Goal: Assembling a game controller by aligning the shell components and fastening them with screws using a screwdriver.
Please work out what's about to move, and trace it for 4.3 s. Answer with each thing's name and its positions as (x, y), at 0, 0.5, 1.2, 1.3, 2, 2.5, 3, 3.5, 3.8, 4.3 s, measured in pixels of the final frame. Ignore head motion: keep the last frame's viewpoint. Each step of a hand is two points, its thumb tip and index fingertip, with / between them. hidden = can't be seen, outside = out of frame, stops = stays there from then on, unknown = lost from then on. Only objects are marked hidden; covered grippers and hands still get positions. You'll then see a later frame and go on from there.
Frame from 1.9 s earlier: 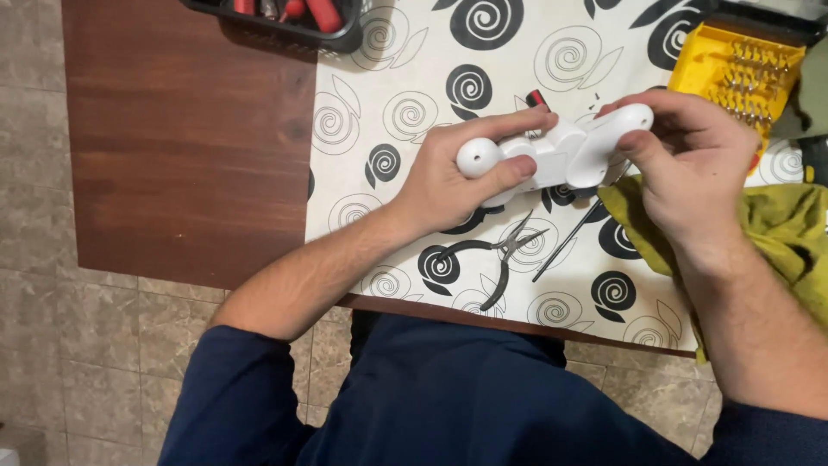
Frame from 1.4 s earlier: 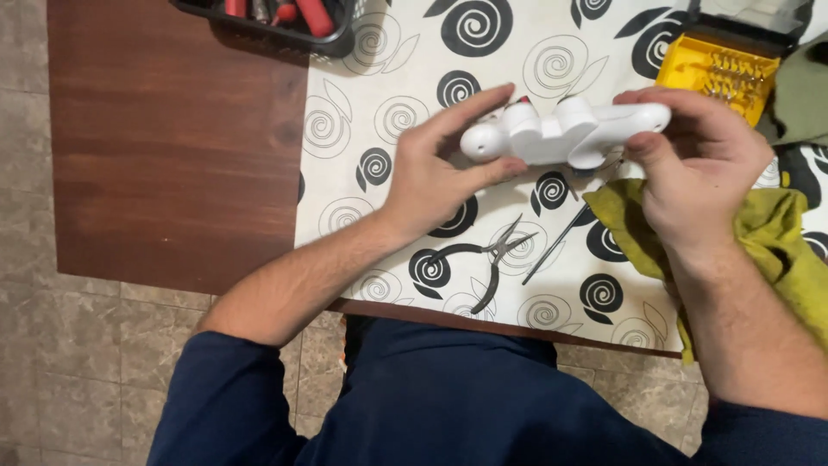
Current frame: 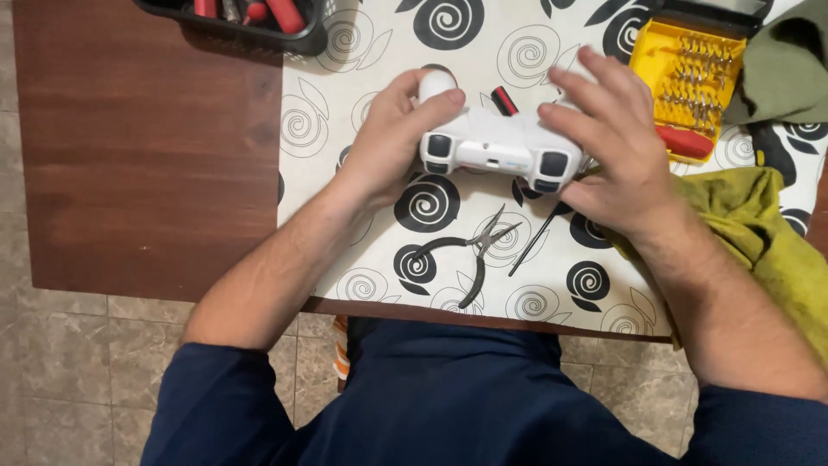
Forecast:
white game controller: (499, 142) (508, 151) (525, 168) (525, 169) (522, 166) (521, 165) (526, 175) (526, 184) (523, 188) (515, 120)
left hand: (460, 97)/(454, 87) (458, 89)/(463, 98) (513, 170)/(513, 140) (518, 176)/(514, 140) (515, 176)/(513, 140) (508, 160)/(510, 141) (529, 229)/(520, 127) (516, 210)/(523, 152) (512, 211)/(523, 151) (472, 149)/(497, 138)
right hand: (517, 183)/(545, 110) (521, 181)/(541, 129) (518, 218)/(535, 146) (518, 214)/(533, 144) (517, 207)/(529, 145) (535, 213)/(548, 137) (526, 213)/(539, 152) (532, 217)/(542, 161) (528, 226)/(539, 167) (539, 195)/(525, 197)

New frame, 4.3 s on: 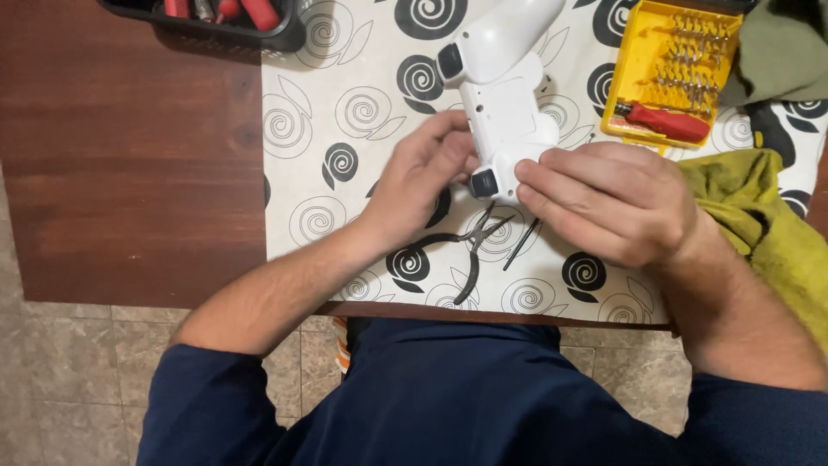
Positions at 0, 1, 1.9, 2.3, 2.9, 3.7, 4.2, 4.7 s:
white game controller: (505, 110) (462, 107) (447, 105) (413, 71) (411, 74) (421, 78) (421, 80) (415, 75)
left hand: (460, 144)/(488, 129) (481, 160)/(463, 117) (479, 163)/(481, 118) (455, 125)/(457, 101) (453, 119)/(452, 110) (460, 125)/(462, 107) (462, 127)/(463, 109) (458, 118)/(455, 103)
right hand: (531, 189)/(517, 191) (509, 163)/(516, 120) (560, 136)/(541, 97) (538, 113)/(538, 100) (482, 158)/(475, 149) (483, 166)/(484, 162) (548, 80)/(551, 73) (583, 69)/(581, 55)

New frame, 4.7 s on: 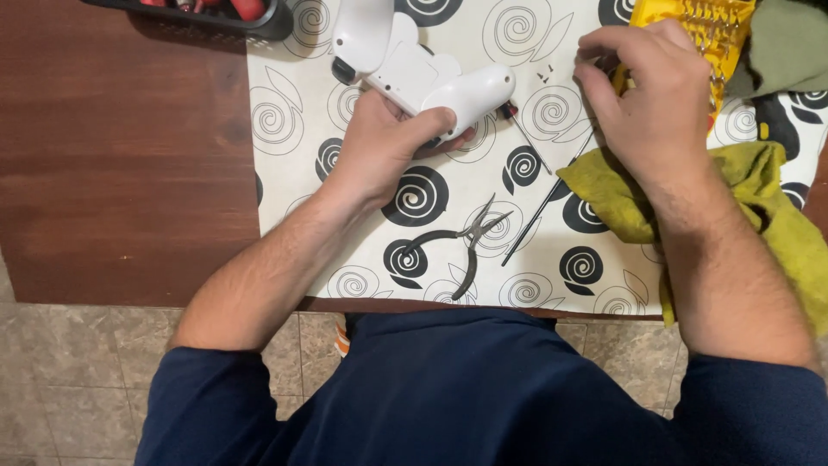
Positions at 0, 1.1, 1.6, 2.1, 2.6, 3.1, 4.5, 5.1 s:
white game controller: (411, 73) (442, 103) (448, 101) (442, 96) (443, 96) (479, 129) (431, 89) (409, 74)
yellow-green cloth: (753, 207) (753, 207) (753, 207) (753, 207) (753, 207) (708, 278) (771, 279) (771, 279)
black needle-nose pliers: (470, 234) (470, 234) (470, 234) (470, 234) (470, 234) (470, 234) (462, 306) (534, 88)
left hand: (457, 119)/(454, 101) (481, 154)/(478, 128) (485, 158)/(485, 133) (485, 151)/(466, 113) (478, 147)/(475, 118) (507, 193)/(509, 164) (462, 149)/(475, 109) (410, 97)/(416, 58)
right hand: (586, 62)/(584, 48) (551, 73)/(547, 48) (531, 97)/(527, 74) (547, 97)/(530, 80) (586, 207)/(600, 156) (666, 207)/(655, 185) (463, 290)/(421, 248) (527, 77)/(554, 68)

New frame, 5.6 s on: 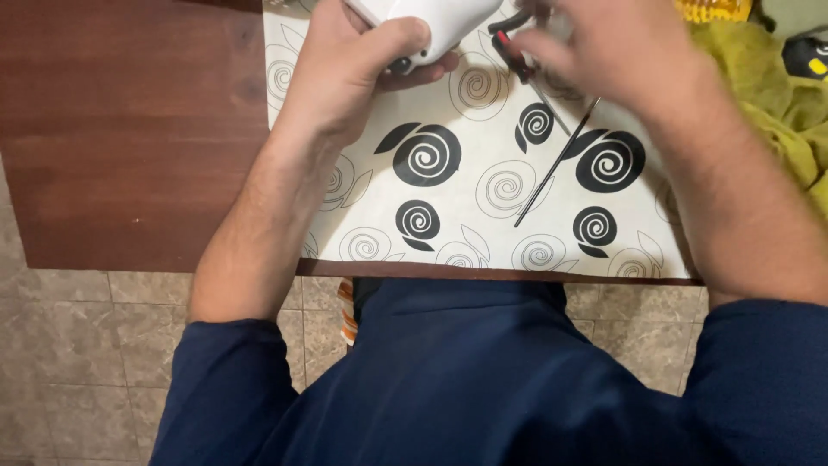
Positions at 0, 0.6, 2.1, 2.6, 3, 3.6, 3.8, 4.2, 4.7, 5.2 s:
white game controller: (427, 19) (416, 6) (434, 36) (435, 36) (442, 36) (452, 42) (458, 49) (464, 55) (466, 63) (464, 62)
small red and black screwdriver: (514, 58) hidden outside outside outside outside outside outside (630, 7) (524, 19)
left hand: (429, 31)/outside (450, 56)/(454, 25) (480, 79)/(479, 74) (476, 74)/(476, 71) (488, 76)/(495, 64) (490, 86)/(489, 64) (495, 97)/(489, 57) (500, 102)/(497, 74) (499, 108)/(501, 85) (501, 105)/(510, 93)
right hand: (515, 48)/(538, 23) outside (493, 90)/(497, 78) (484, 92)/(489, 88) (502, 61)/(513, 61) (586, 10)/(586, 21) (566, 195)/(536, 185) (573, 27)/(598, 2) (606, 48)/(599, 3) (561, 97)/(530, 77)

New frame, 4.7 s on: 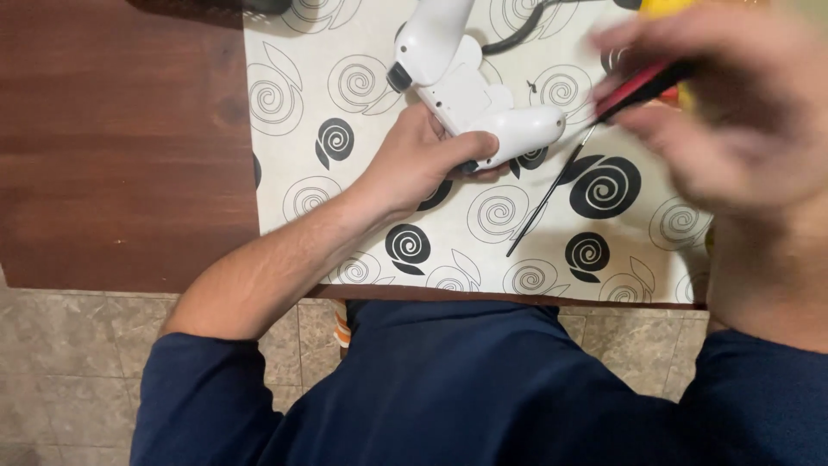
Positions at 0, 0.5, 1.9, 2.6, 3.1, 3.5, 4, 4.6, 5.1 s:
small red and black screwdriver: (634, 91) (518, 136) hidden hidden hidden hidden hidden hidden hidden
left hand: (495, 143)/(498, 114) (497, 141)/(507, 127) (491, 140)/(486, 137) (492, 147)/(493, 130) (489, 146)/(487, 138) (490, 140)/(492, 127) (491, 140)/(489, 130) (490, 148)/(486, 135) (486, 140)/(494, 126)
right hand: (607, 98)/(602, 51) (558, 165)/(527, 136) (510, 226)/(487, 199) (503, 208)/(498, 170) (516, 211)/(483, 195) (524, 231)/(482, 199) (516, 219)/(478, 195) (515, 211)/(489, 187) (531, 202)/(475, 185)

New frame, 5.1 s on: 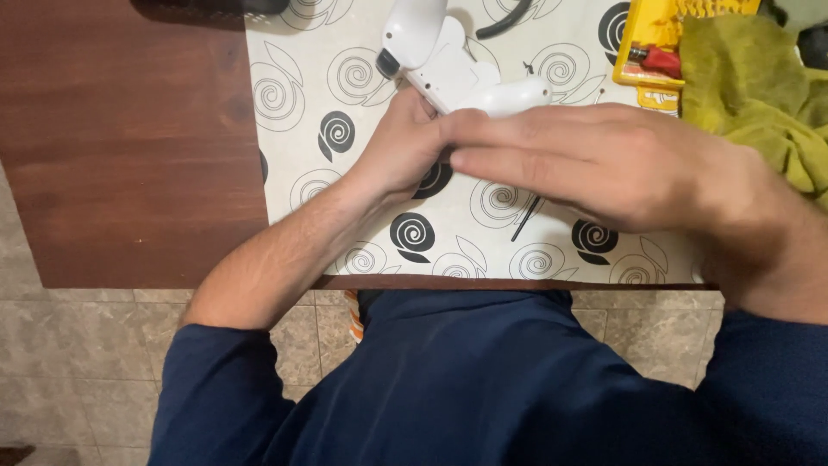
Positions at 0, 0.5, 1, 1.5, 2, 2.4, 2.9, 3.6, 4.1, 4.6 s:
white game controller: (450, 75) (450, 77) (455, 81) (457, 81) (493, 102) (504, 56) (528, 37) (537, 52) (529, 38) (521, 56)
small red and black screwdriver: hidden hidden (518, 153) (636, 92) (664, 5) (677, 4) hidden hidden hidden (641, 58)
left hand: (484, 122)/(491, 109) (493, 116)/(500, 99) (489, 128)/(490, 105) (492, 129)/(493, 125) (501, 158)/(502, 125) (481, 114)/(458, 71) (461, 102)/(437, 55) (525, 223)/(468, 90) (517, 179)/(445, 58) (509, 150)/(459, 44)
right hand: (525, 176)/(467, 160) (520, 187)/(466, 164) (479, 187)/(504, 141) (573, 130)/(627, 65) (567, 63)/(630, 28) (578, 48)/(631, 5) (566, 45)/(569, 11) (565, 67)/(538, 30) (559, 41)/outside (528, 71)/(576, 0)

